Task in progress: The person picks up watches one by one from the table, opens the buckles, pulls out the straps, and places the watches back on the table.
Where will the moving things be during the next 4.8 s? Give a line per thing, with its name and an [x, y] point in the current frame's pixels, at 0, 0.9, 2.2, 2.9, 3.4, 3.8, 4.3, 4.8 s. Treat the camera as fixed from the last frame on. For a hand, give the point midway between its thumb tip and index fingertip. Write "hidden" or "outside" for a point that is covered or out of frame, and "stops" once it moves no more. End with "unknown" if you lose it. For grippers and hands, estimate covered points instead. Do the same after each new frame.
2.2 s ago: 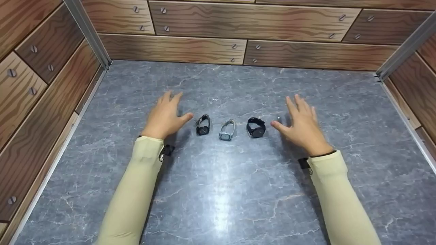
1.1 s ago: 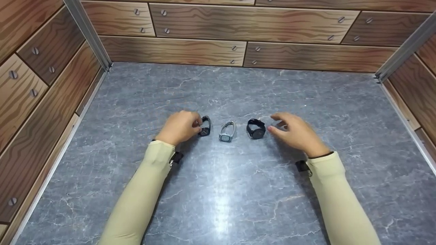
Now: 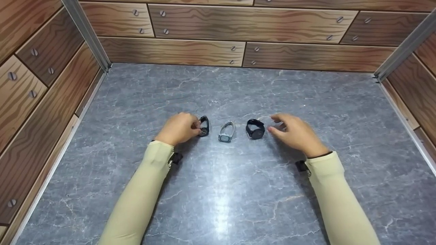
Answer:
black watch with squarish face and metal back: [204, 127] [208, 114] [243, 108] [248, 116] [245, 119] stops
left hand: [207, 134] [209, 123] [239, 121] [244, 129] [245, 118] [243, 130] [242, 130] [241, 127]
right hand: [274, 127] [271, 123] [259, 118] [258, 126] [257, 127] [255, 128] [254, 125] [257, 124]

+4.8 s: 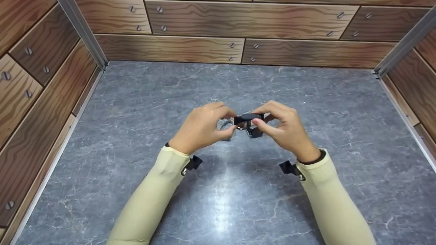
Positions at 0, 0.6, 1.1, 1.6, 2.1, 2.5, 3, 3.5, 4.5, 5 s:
black watch with squarish face and metal back: [246, 121] [246, 122] [247, 124] [247, 124] [246, 120] [247, 121] [244, 129] [246, 135] [247, 130] [244, 130]
left hand: [241, 125] [242, 126] [243, 127] [246, 128] [244, 125] [244, 126] [248, 128] [251, 132] stops
right hand: [258, 122] [257, 123] [258, 124] [257, 126] [264, 120] [265, 123] [259, 127] [259, 127] [259, 130] [257, 132]

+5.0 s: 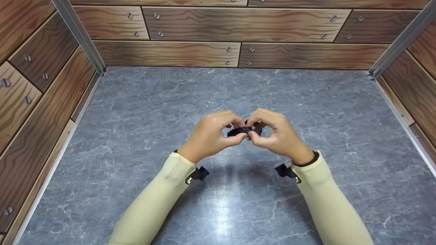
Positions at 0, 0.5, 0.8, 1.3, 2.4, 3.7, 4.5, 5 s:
black watch with squarish face and metal back: [241, 132] [239, 135] [238, 136] [239, 137] [234, 140] [238, 137] [236, 138] [238, 135]

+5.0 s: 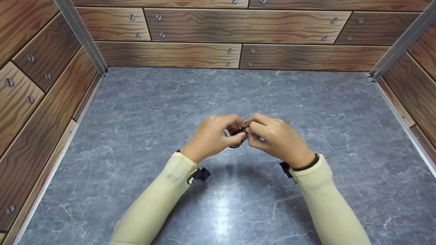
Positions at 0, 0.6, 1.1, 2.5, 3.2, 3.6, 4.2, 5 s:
black watch with squarish face and metal back: [238, 135] [241, 129] stops
right hand: [256, 136] [256, 131] [251, 132] [252, 128] [252, 130] [252, 131] [251, 130] [252, 128]

